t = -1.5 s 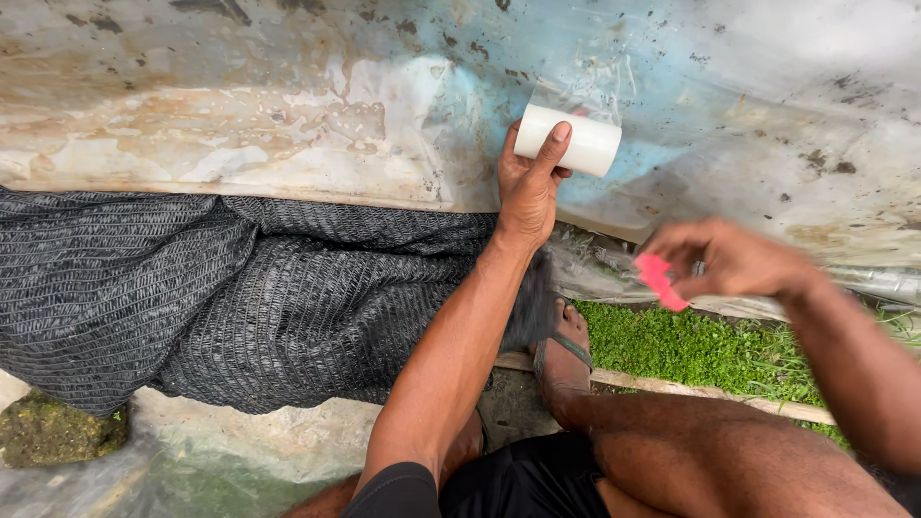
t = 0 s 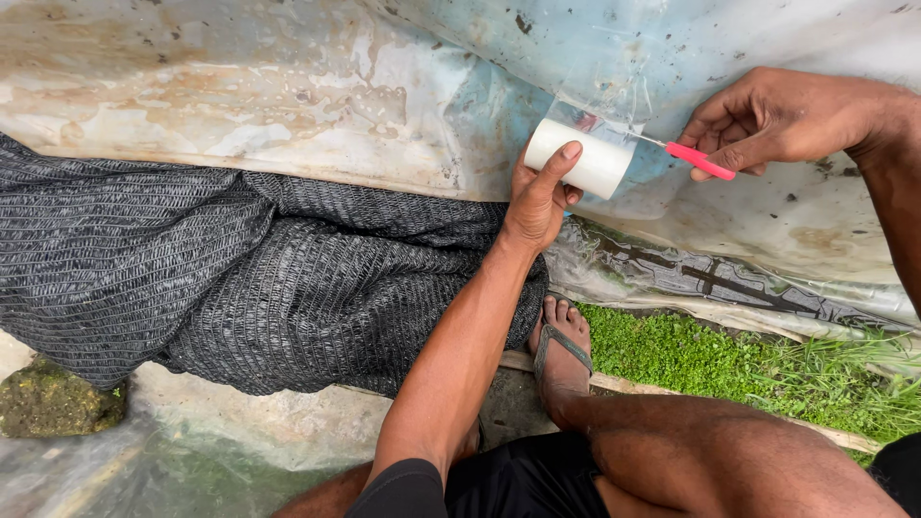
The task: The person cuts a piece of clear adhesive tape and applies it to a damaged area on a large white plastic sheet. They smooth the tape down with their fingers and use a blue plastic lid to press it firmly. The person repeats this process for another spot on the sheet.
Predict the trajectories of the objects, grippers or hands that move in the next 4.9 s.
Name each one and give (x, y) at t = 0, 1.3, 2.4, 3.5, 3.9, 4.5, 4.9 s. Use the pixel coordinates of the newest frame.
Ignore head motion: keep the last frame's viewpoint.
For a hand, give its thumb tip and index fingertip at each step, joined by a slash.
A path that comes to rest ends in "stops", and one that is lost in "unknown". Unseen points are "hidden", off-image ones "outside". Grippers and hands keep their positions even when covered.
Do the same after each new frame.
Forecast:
roll of clear tape: (578, 158) (585, 155) (595, 223) (518, 69) (523, 55) (519, 104) (556, 132)
small pink-handled scissors: (679, 151) (677, 144) (623, 117) (545, 234) (556, 265) (551, 281) (551, 281)
piece of clear tape: (604, 89) (612, 86) (606, 71) (606, 71) (606, 71) (603, 72) (620, 75)
left hand: (569, 150)/(571, 138) (576, 147)/(580, 129) (603, 225)/(605, 186) (524, 53)/(538, 17) (526, 39)/(536, 7) (518, 89)/(538, 67) (577, 121)/(569, 106)
right hand: (708, 176)/(691, 167) (706, 166)/(686, 154) (649, 135)/(620, 105) (562, 214)/(563, 205) (564, 247)/(567, 236) (636, 118)/(644, 103) (659, 114)/(645, 93)

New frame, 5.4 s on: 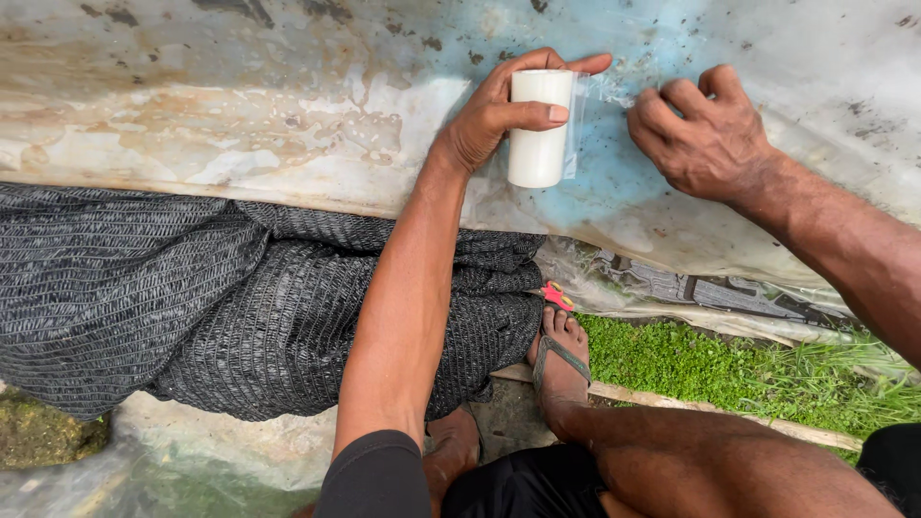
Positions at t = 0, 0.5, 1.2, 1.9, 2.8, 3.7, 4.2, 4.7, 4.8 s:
roll of clear tape: (540, 128) (508, 120) (499, 121) (490, 117) (481, 114) (479, 114) (372, 105) (350, 98) (357, 102)
left hand: (559, 118)/(546, 101) (523, 106)/(521, 93) (510, 106)/(515, 85) (497, 100)/(503, 87) (487, 97)/(495, 78) (486, 97)/(494, 77) (356, 80)/(384, 40) (308, 61)/(340, 45) (321, 70)/(357, 48)
right hand: (649, 133)/(641, 114) (644, 138)/(607, 110) (624, 141)/(603, 114) (627, 87)/(615, 50) (680, 110)/(680, 68) (654, 133)/(667, 73) (649, 162)/(647, 108) (586, 197)/(562, 139) (578, 179)/(544, 121)

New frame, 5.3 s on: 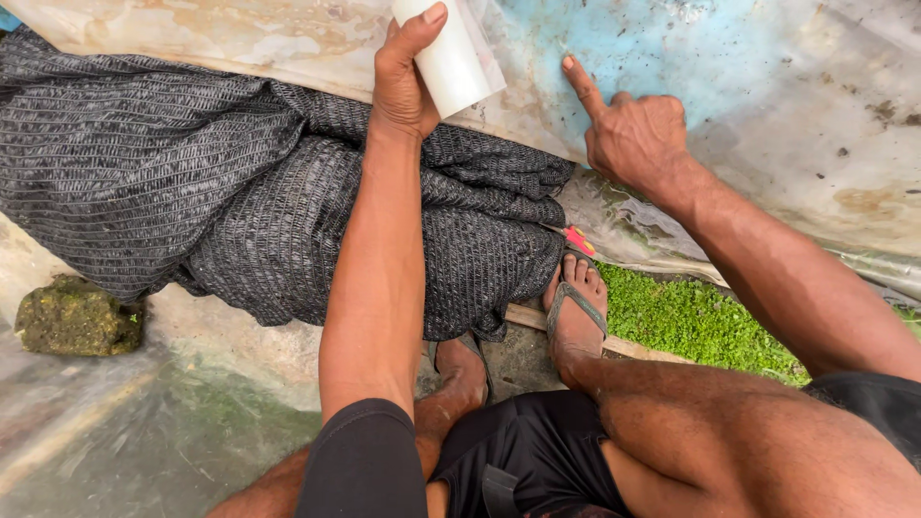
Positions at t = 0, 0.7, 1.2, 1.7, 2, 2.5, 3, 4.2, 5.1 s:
roll of clear tape: (443, 55) (448, 59) (542, 70) (579, 77) (556, 54) (457, 114) (455, 148) (417, 99) (437, 112)
small pink-handled scissors: (574, 237) (574, 237) (576, 217) (577, 200) (578, 190) (591, 203) (618, 189) hidden (589, 234)
blue plastic lid: (633, 43) (633, 43) (633, 43) (633, 43) (633, 43) (633, 43) (633, 43) outside (642, 56)
large white plastic sheet: (518, 58) (518, 58) (518, 58) (518, 58) (518, 58) (518, 58) outside outside outside
left hand: (435, 22)/outside (437, 30)/outside (552, 43)/(557, 28) (593, 47)/(596, 37) (575, 21)/(594, 2) (479, 92)/(483, 84) (472, 130)/(479, 118) (438, 77)/(444, 56) (456, 93)/(463, 72)
right hand: (604, 122)/(572, 58) (621, 166)/(641, 87) (534, 239)/(543, 232) (551, 251)/(547, 231) (541, 186)/(530, 176) (537, 164)/(546, 158) (552, 151)/(567, 146) (541, 141)/(550, 125) (551, 174)/(548, 158)

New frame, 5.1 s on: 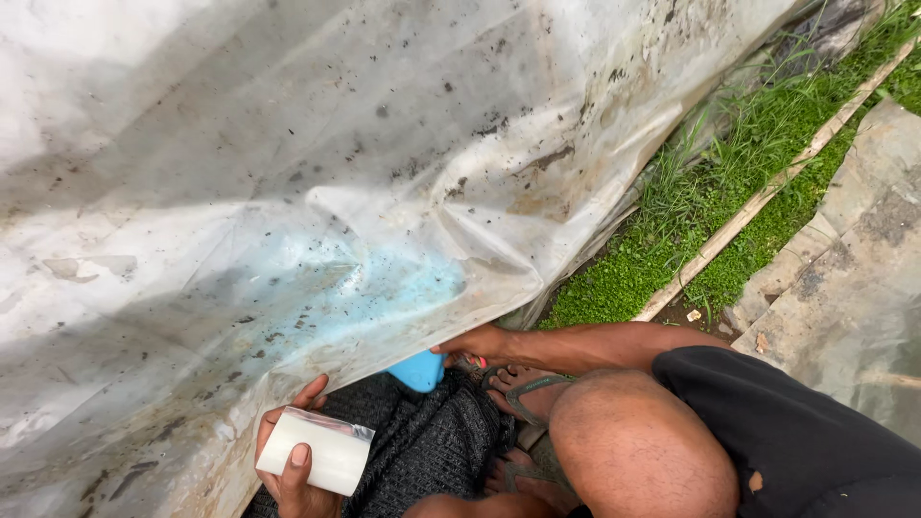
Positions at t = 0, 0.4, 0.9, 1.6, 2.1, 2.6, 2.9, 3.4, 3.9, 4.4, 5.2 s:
roll of clear tape: (314, 452) (327, 444) (229, 388) (309, 341) (370, 305) (421, 233) (474, 161) (643, 61) outside outside outside
small pink-handled scissors: (479, 361) (582, 316) (807, 334) hidden hidden hidden hidden (807, 248) (877, 287) outside outside
blue plastic lid: (360, 302) (462, 315) (689, 276) (679, 175) (723, 177) (766, 180) (765, 171) (848, 142) (904, 174) outside outside
large white plastic sheet: (302, 180) (270, 212) stops
left hand: (305, 439)/(308, 410) (310, 438)/(319, 401) (191, 389)/(209, 340) (282, 333)/(277, 303) (352, 292)/(354, 274) (426, 200)/(403, 205) (489, 125)/(454, 130) (665, 26)/(633, 26) outside outside outside
right hand: (437, 346)/(429, 336) (549, 318)/(545, 306) (767, 279)/(772, 272) (719, 183)/(715, 187) (711, 173)/(700, 179) (725, 172)/(706, 180) (711, 152)/(690, 163) (836, 187)/(816, 199) (894, 234)/(882, 247) outside outside

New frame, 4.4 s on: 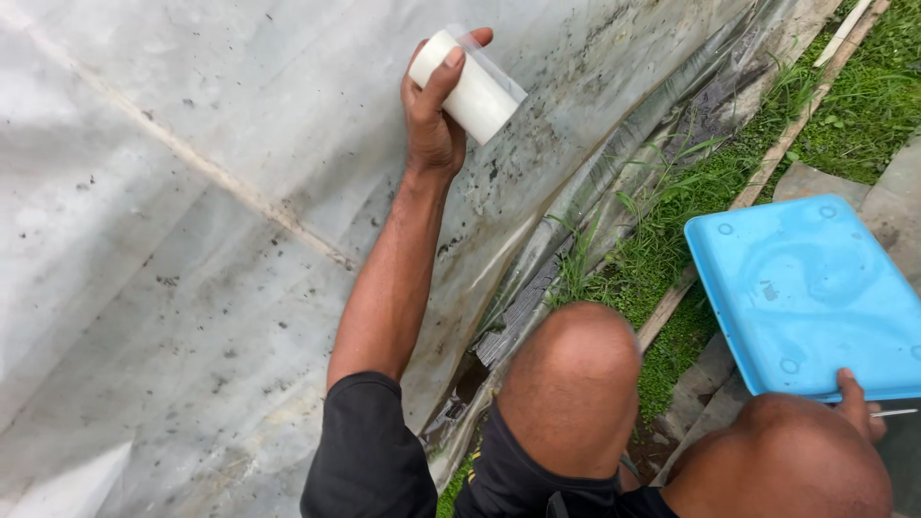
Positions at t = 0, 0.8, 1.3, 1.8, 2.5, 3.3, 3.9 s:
roll of clear tape: (466, 86) (418, 84) (417, 94) (341, 140) (436, 90) (528, 12) (536, 7)
small pink-handled scissors: (878, 414) (885, 373) (840, 279) (827, 286) (666, 124) (725, 142) (752, 139)
blue plastic lid: (810, 299) (858, 220) (808, 179) (757, 201) (855, 122) stops
large white plastic sheet: (259, 216) (259, 216) (259, 216) (259, 216) (450, 153) (535, 112) (549, 103)
left hand: (455, 62)/(470, 43) (400, 57)/(421, 35) (377, 56)/(397, 59) (272, 109)/(296, 115) (444, 51)/(398, 41) outside outside
right hand: (846, 328)/(844, 346) outside (870, 211)/(845, 227) (788, 242)/(798, 260) (644, 75)/(635, 88) (710, 108)/(704, 116) (739, 99)/(735, 108)

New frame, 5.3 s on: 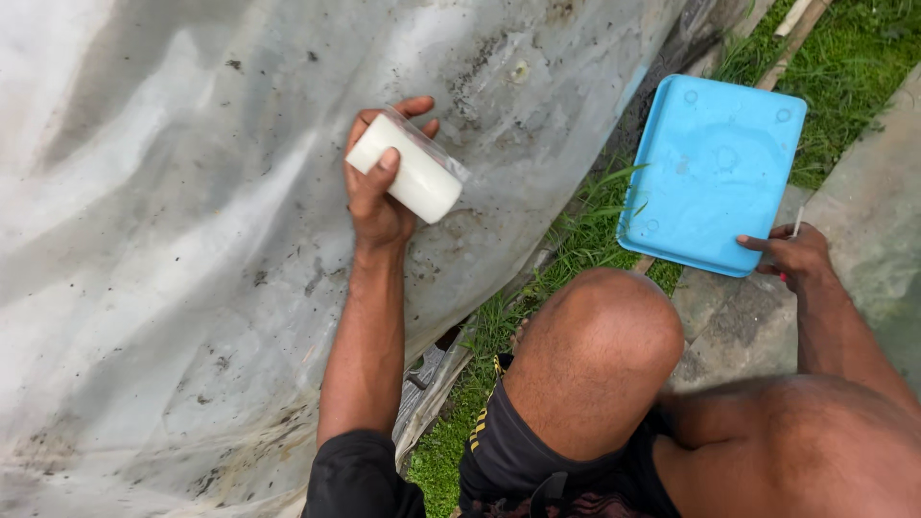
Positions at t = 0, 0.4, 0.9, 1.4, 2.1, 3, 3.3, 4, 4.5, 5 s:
roll of clear tape: (406, 168) (406, 153) outside outside (484, 30) (497, 40) (486, 41) (448, 54) (453, 61) (466, 90)
small pink-handled scissors: (793, 248) (708, 198) (647, 168) (644, 184) (654, 208) (663, 213) (703, 207) (789, 195) (713, 154) (651, 171)
blue plastic lid: (712, 174) (713, 168) (713, 168) (713, 168) (713, 168) (713, 168) (713, 168) (712, 156) (623, 149) (560, 161)
large white plastic sheet: (288, 216) (288, 216) (452, 99) (463, 131) (406, 139) (383, 91) (386, 100) stops
left hand: (396, 157)/(400, 118) (397, 137)/(394, 99) outside outside (471, 4)/outside (500, 16)/outside (495, 20)/outside (448, 41)/outside (454, 52)/(458, 13) (472, 72)/(469, 54)
right hand: (734, 234)/(765, 236) (692, 156)/(696, 158) (634, 118)/(624, 122) (620, 145)/(606, 137) (629, 170)/(618, 154) (622, 166)/(625, 176) (702, 159)/(736, 151) (759, 166)/(744, 152) (677, 137)/(651, 117) (604, 144)/(596, 121)

